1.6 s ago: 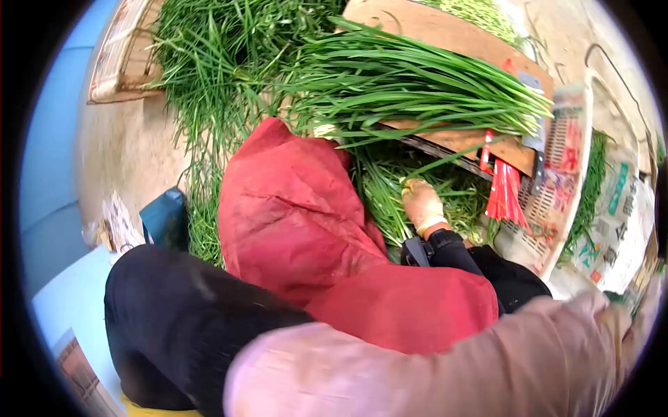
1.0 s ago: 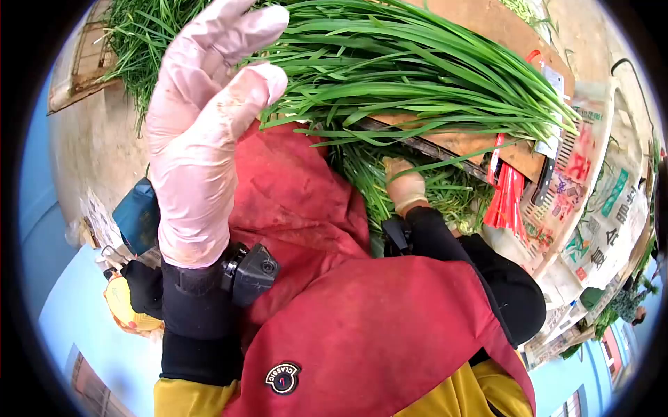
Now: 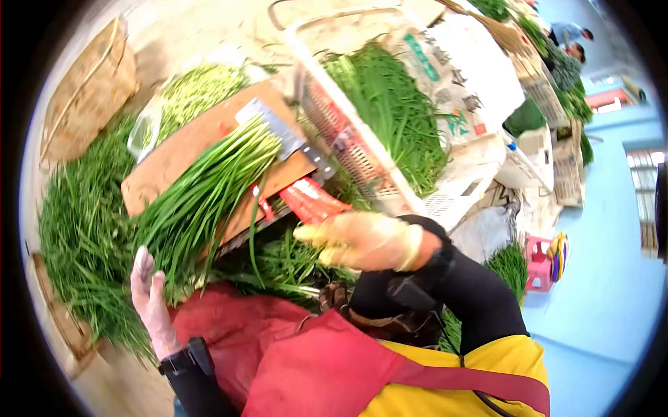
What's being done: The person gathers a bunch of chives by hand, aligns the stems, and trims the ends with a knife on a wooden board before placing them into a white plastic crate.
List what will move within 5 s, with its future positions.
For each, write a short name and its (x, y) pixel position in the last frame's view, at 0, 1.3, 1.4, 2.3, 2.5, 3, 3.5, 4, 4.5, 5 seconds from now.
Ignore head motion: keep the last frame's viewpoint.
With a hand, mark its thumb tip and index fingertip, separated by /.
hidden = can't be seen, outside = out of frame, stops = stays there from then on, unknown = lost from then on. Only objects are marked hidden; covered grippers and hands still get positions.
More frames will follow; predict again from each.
bunch of green chives: hidden (388, 121) (416, 111) (436, 113) (448, 112) (329, 188) (282, 265) (274, 325) (243, 372) (227, 331)
left hand: (156, 272)/(141, 248) (249, 247)/(241, 217) (245, 248)/(238, 219) (282, 199)/(282, 168) (362, 204)/(351, 159) (388, 314)/(373, 238) outside outside outside outside
right hand: (326, 255)/(304, 232) (402, 159)/(402, 157) (425, 148)/(421, 150) (453, 158)/(452, 152) (463, 175)/(457, 161) (427, 286)/(411, 253) (422, 324)/(411, 301) (407, 358)/(392, 334) (365, 380)/(336, 370) (363, 348)/(339, 327)

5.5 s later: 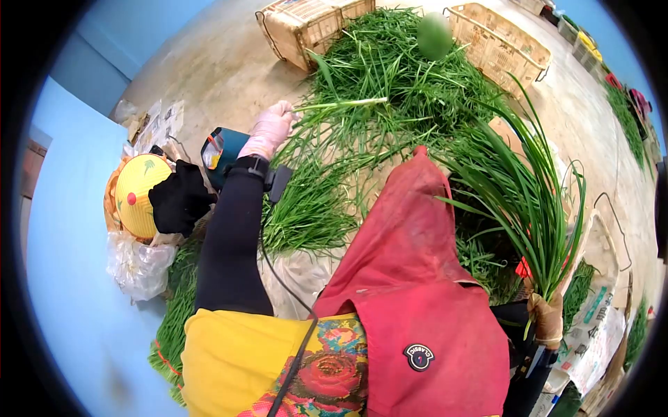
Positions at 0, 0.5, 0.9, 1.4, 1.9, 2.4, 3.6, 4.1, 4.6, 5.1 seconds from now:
bunch of green chives: (527, 208) (517, 200) (517, 197) (515, 192) (502, 192) (489, 198) (430, 204) (422, 206) (423, 205) (426, 209)
single chive stalk: (324, 105) (246, 116) hidden hidden hidden hidden hidden hidden hidden hidden
left hand: (292, 111)/(293, 114) (202, 99)/(206, 94) (239, 190)/(240, 187) (507, 240)/(516, 223) (536, 191)/(540, 163) (517, 168)/(520, 171) (406, 189)/(405, 181) (382, 177)/(382, 173) (383, 176)/(382, 174) (390, 184)/(391, 180)
right hand: (533, 292)/(539, 275) (529, 278)/(532, 263) (519, 275)/(519, 258) (509, 290)/(508, 269) (498, 286)/(497, 270) (492, 280)/(493, 270) (466, 232)/(461, 227) (482, 270)/(488, 269) (485, 219)/(495, 210) (468, 222)/(460, 220)

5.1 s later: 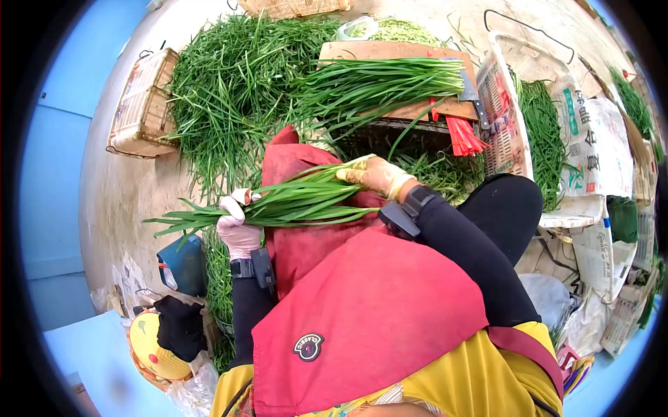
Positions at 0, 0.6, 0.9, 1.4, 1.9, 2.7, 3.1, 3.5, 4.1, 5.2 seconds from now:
bunch of green chives: (287, 202) (286, 199) (285, 200) (277, 193) (277, 194) (278, 193) (284, 191) (287, 192) (290, 192) (325, 216)
left hand: (235, 218)/(236, 214) (233, 218)/(235, 215) (223, 218)/(223, 216) (214, 205)/(218, 194) (213, 205)/(218, 193) (214, 205)/(221, 189) (227, 201)/(231, 186) (234, 197)/(240, 185) (230, 200)/(234, 185) (233, 255)/(248, 227)
right hand: (340, 172)/(338, 173) (347, 153)/(341, 152) (413, 140)/(409, 143) (400, 163)/(396, 164) (339, 181)/(339, 181) (339, 190)/(336, 176) (358, 186)/(361, 177) (368, 184)/(368, 179) (396, 176)/(395, 176) (370, 133)/(352, 116)

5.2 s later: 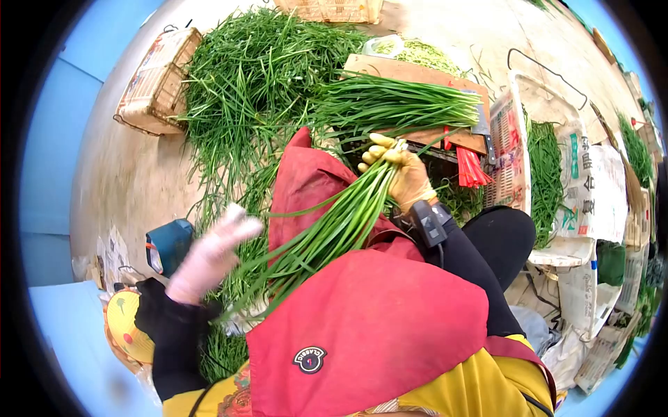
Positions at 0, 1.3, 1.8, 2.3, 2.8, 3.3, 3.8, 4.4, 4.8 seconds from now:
bunch of green chives: (334, 227) (358, 234) (362, 236) (373, 229) (368, 223) (377, 230) (375, 221) (398, 245) (483, 160)
left hand: (236, 251)/(258, 227) (366, 223)/(377, 219) (372, 232)/(380, 227) (376, 234)/(382, 228) (377, 224)/(385, 220) (390, 235)/(398, 227) (389, 214)/(397, 218) (512, 190)/(525, 116) (324, 70)/(332, 25)
right hand: (390, 154)/(375, 134) (410, 180)/(406, 168) (401, 192)/(398, 185) (418, 183)/(414, 179) (422, 189)/(413, 168) (416, 187)/(402, 174) (446, 198)/(430, 185) (437, 162)/(420, 130) (581, 164)/(573, 147)

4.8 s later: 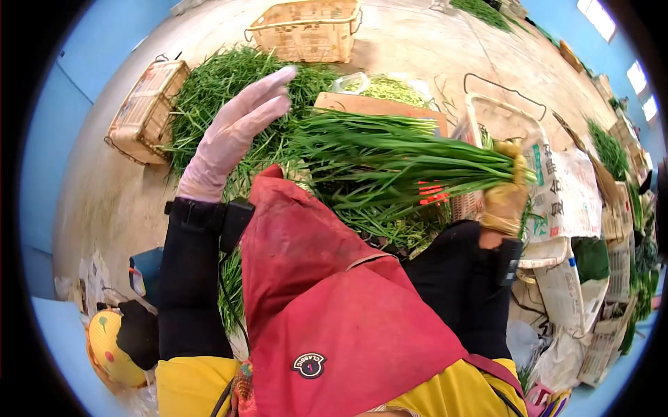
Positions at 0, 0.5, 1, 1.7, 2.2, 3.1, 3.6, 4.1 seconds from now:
bunch of green chives: (428, 169) (447, 169) (401, 149) (405, 119) hidden hidden hidden hidden
left hand: (283, 100)/(292, 69) (306, 168)/(301, 126) (396, 154)/(408, 135) (408, 130)/(410, 97) (399, 151)/(407, 112) stops
right hand: (521, 156)/(511, 143) (533, 164)/(525, 150) (488, 147)/(478, 140) (436, 125)/(437, 117) (495, 123)/(495, 121) (474, 138)/(485, 140) (483, 138)/(488, 137) (478, 138)/(480, 136)

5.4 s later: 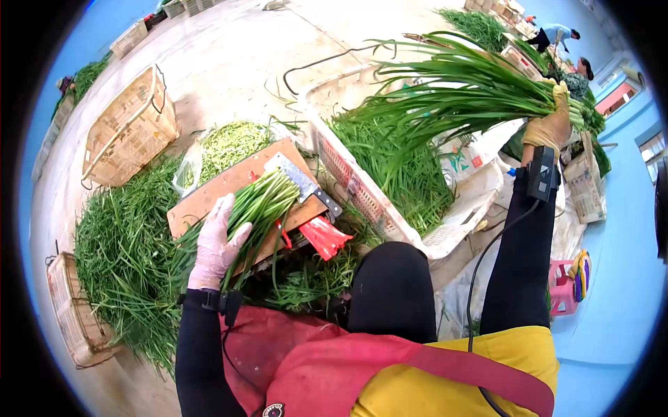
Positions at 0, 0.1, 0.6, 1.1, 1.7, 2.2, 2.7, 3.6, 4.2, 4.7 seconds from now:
bunch of green chives: (475, 92) (483, 92) (501, 84) (513, 107) (468, 152) (423, 215) (415, 271) (360, 291) (290, 402) outside
single chive stalk: hidden hidden hidden (365, 202) (274, 138) (184, 151) (74, 202) hidden (109, 371) (124, 344)
left hand: (250, 225)/(231, 194) (267, 230)/(257, 206) (399, 176)/(370, 160) (349, 148)/(349, 143) (246, 122)/(247, 125) (132, 161)/(129, 146) unknown
right hand: (556, 85)/(557, 79) (565, 88)/(563, 80) (616, 96)/(610, 83) (614, 114)/(607, 103) (565, 153)/(564, 139) (522, 176)/(522, 151) (454, 204)/(467, 166) (414, 220)/(405, 178) (241, 403)/(182, 358) outside/(227, 409)

